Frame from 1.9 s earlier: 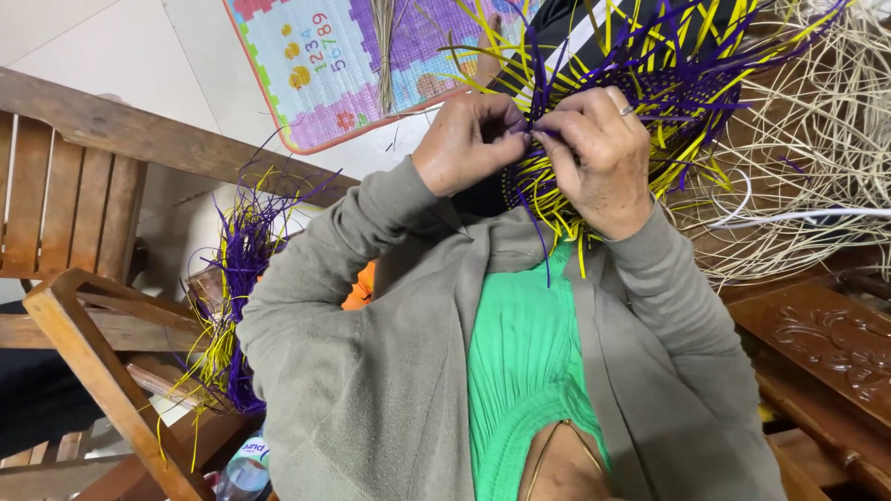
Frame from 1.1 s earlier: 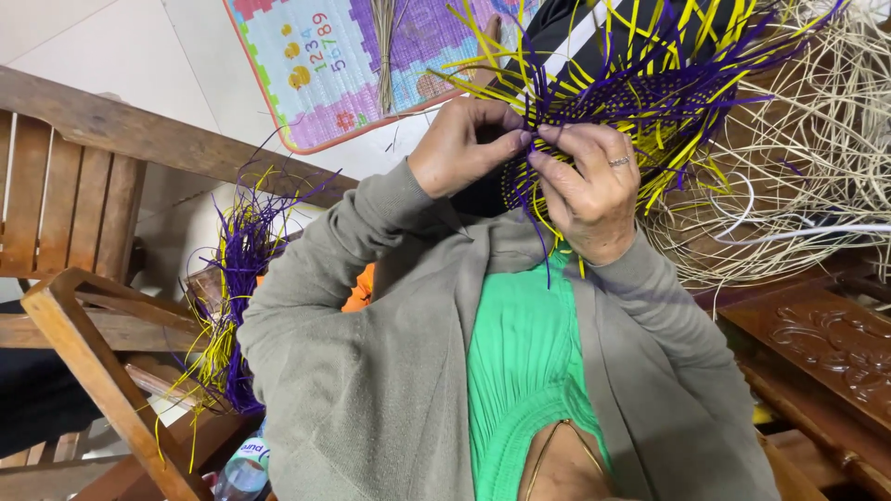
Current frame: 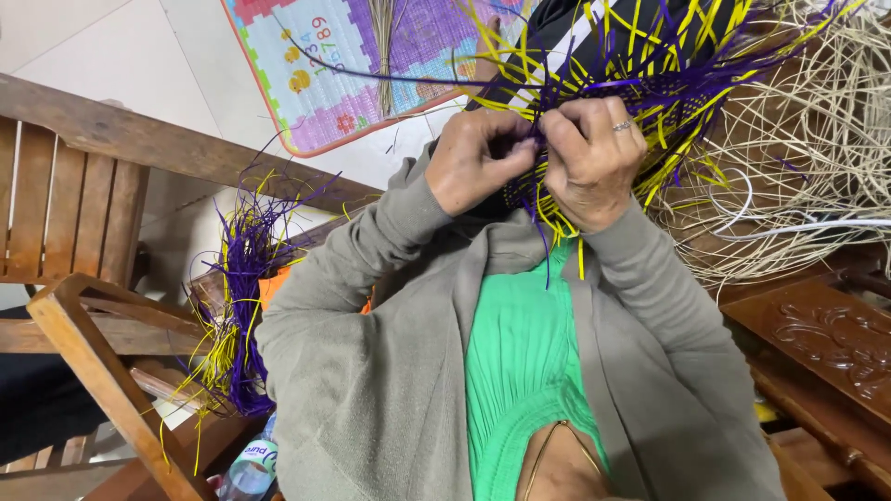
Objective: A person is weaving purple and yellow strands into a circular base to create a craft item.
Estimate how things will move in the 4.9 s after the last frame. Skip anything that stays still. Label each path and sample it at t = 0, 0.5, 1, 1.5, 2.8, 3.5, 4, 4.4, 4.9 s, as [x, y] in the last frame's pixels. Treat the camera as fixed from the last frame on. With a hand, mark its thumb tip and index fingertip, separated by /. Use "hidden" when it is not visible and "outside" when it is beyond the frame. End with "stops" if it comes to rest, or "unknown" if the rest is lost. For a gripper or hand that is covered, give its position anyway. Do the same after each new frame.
left hand: [534, 147]/[529, 146] [535, 136]/[530, 131] [538, 140]/[546, 124] [511, 131]/[495, 126] [520, 127]/[487, 138] [521, 133]/[509, 141] [522, 136]/[524, 129] [513, 137]/[501, 144] [517, 138]/[503, 150]
right hand: [554, 121]/[543, 126] [556, 152]/[541, 142] [562, 134]/[561, 132] [512, 160]/[531, 155] [518, 158]/[516, 152] [522, 159]/[524, 139] [543, 170]/[543, 144] [529, 150]/[533, 130] [528, 146]/[530, 140]

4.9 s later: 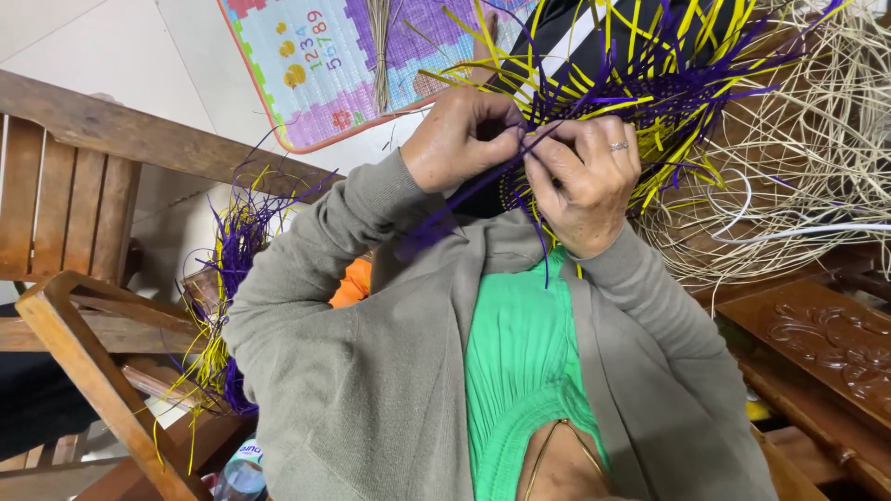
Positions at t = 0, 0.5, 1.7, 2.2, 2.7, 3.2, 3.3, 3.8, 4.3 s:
left hand: [520, 134]/[504, 146] [519, 132]/[502, 141] [520, 135]/[508, 140] [519, 137]/[511, 137] [532, 126]/[514, 143] [531, 137]/[530, 133] [530, 139]/[528, 132] [532, 140]/[531, 136] [532, 138]/[518, 143]
right hand: [531, 143]/[533, 137] [556, 127]/[556, 127] [525, 117]/[535, 118] [535, 119]/[540, 111] [536, 153]/[532, 148] [546, 121]/[552, 118] [542, 125]/[551, 119] [539, 124]/[544, 127] [501, 194]/[523, 172]

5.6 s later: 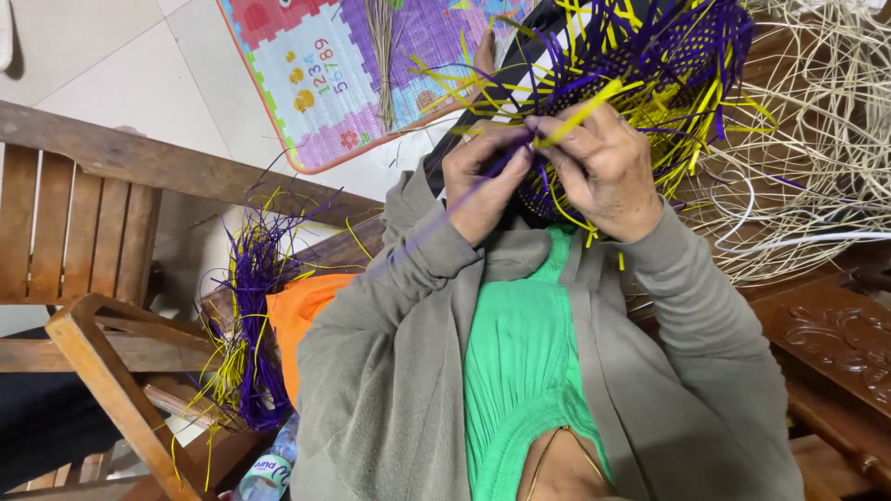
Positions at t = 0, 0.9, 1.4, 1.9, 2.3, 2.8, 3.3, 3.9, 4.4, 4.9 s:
purple and yellow woven craft piece: [640, 97] [626, 109] [626, 108] [629, 110] [619, 109] stops
left hand: [530, 148]/[527, 132] [527, 131]/[524, 138] [497, 144]/[509, 148] [515, 155]/[517, 154] [513, 149]/[515, 154] [516, 147]/[516, 155] [510, 150]/[501, 168] [514, 156]/[505, 158] [517, 146]/[512, 149] [519, 141]/[518, 122]
right hand: [544, 139]/[533, 122] [511, 183]/[504, 176] [524, 166]/[529, 159] [516, 142]/[511, 131] [517, 139]/[510, 144] [515, 186]/[512, 174] [518, 179]/[514, 158] [521, 180]/[514, 162] [521, 179]/[528, 165] [517, 172]/[517, 161]

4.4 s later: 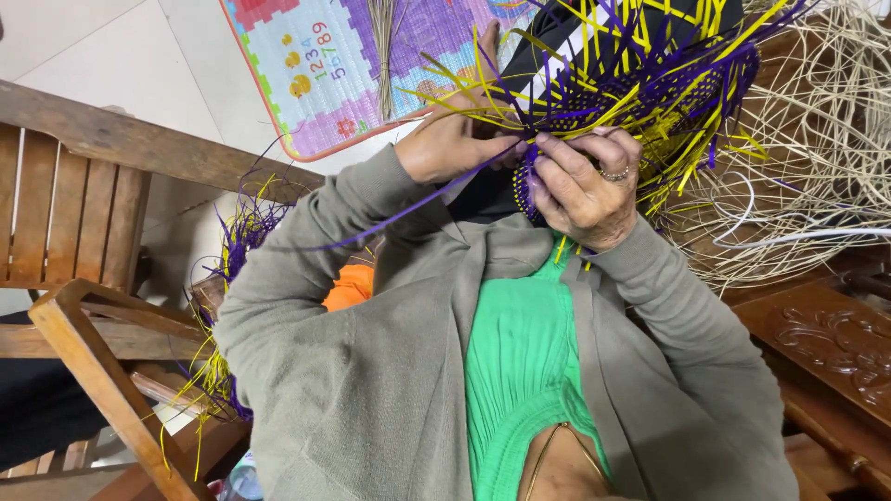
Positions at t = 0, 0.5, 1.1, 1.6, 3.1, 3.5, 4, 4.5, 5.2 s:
left hand: [529, 140]/[524, 143] [532, 136]/[531, 115] [522, 141]/[528, 131] [521, 141]/[501, 146] [523, 144]/[525, 140] [528, 144]/[514, 154] [531, 134]/[530, 140] [538, 141]/[532, 138] [539, 142]/[545, 134]
right hand: [533, 174]/[541, 160] [530, 167]/[530, 156] [540, 136]/[548, 137] [560, 162]/[556, 151] [539, 133]/[539, 128] [545, 124]/[541, 127] [539, 153]/[536, 150] [547, 129]/[550, 132] [547, 140]/[550, 127]

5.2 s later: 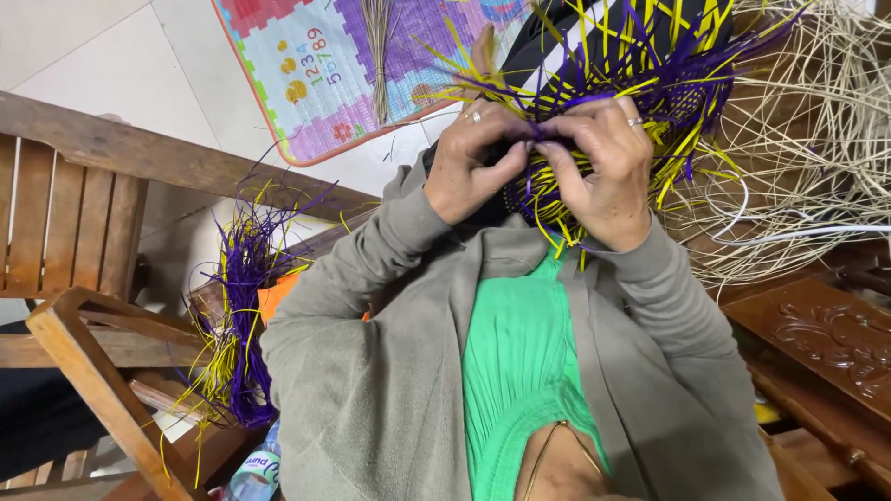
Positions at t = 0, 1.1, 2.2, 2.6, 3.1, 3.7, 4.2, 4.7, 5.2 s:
purple and yellow woven craft piece: [631, 117] [626, 116] [624, 117] [621, 118] [620, 119] [620, 118] [605, 135] [614, 128] [608, 127]
left hand: [532, 141]/[537, 133] [527, 135]/[527, 145] [536, 129]/[535, 135] [520, 142]/[516, 137] [518, 142]/[511, 138] [511, 135]/[504, 141] [514, 157]/[514, 157] [507, 157]/[505, 159] [498, 155]/[496, 159]
right hand: [540, 139]/[542, 126] [530, 155]/[543, 150] [541, 152]/[541, 152] [508, 177]/[509, 178] [505, 186]/[508, 181] [508, 197]/[510, 190] [578, 207]/[577, 197] [636, 149]/[637, 151] [584, 154]/[599, 156]

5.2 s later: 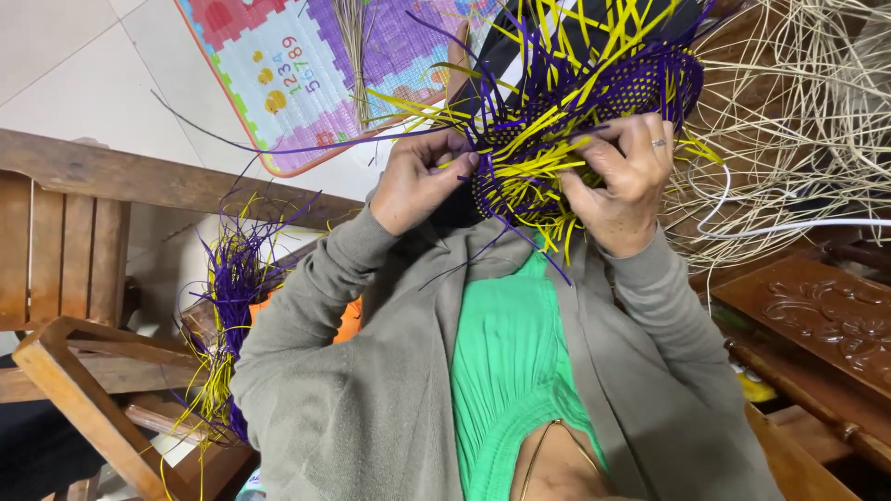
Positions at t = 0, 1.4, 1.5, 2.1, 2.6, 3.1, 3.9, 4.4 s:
right hand: [562, 151]/[577, 152] [542, 153]/[559, 167] [547, 152]/[557, 165] [579, 152]/[592, 138] [600, 147]/[607, 144] [586, 200]/[573, 210] [494, 154]/[490, 141] [498, 144]/[491, 146]

